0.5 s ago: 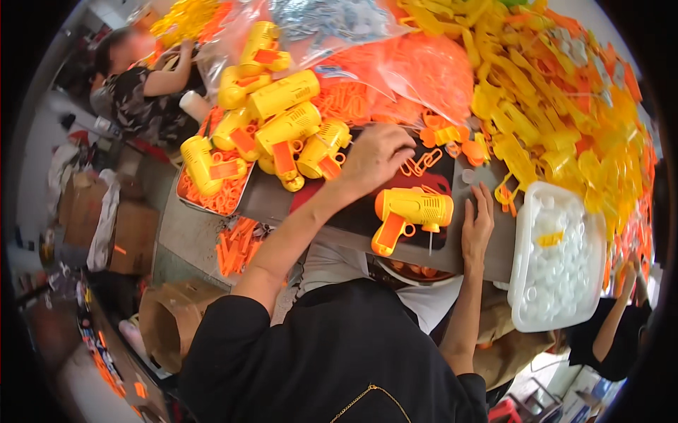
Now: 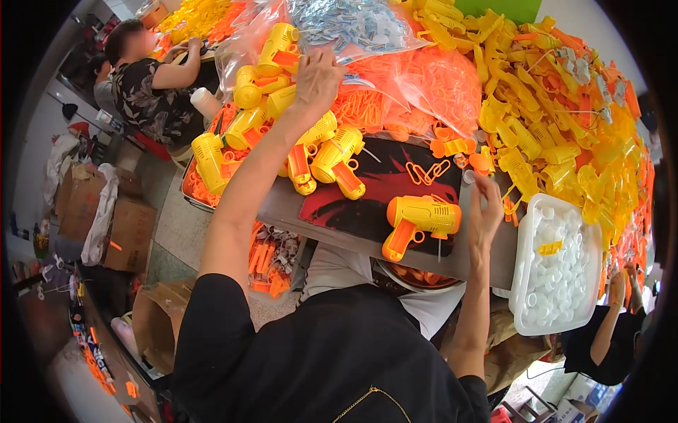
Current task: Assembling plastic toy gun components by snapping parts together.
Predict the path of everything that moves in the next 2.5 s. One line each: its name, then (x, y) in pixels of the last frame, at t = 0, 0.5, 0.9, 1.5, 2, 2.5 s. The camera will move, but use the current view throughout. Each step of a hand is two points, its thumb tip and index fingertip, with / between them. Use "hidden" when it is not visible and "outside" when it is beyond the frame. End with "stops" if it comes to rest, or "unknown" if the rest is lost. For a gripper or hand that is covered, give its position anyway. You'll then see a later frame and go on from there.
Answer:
yellow and orange toy gun: (423, 217) (423, 217) (423, 217) (423, 217) (409, 217) (404, 215)
small light blue patterned piece: hidden hidden hidden (441, 137) (447, 187) (440, 184)
left hand: (336, 74)/(341, 72) (331, 76)/(340, 74) (327, 79)/(332, 77) (342, 165)/(346, 157) (392, 229)/(404, 198) (388, 225)/(397, 194)
right hand: (475, 188)/(476, 176) (354, 90)/(359, 72) (350, 88)/(355, 78) (438, 135)/(439, 136) (471, 191)/(474, 185) (448, 199)/(449, 191)

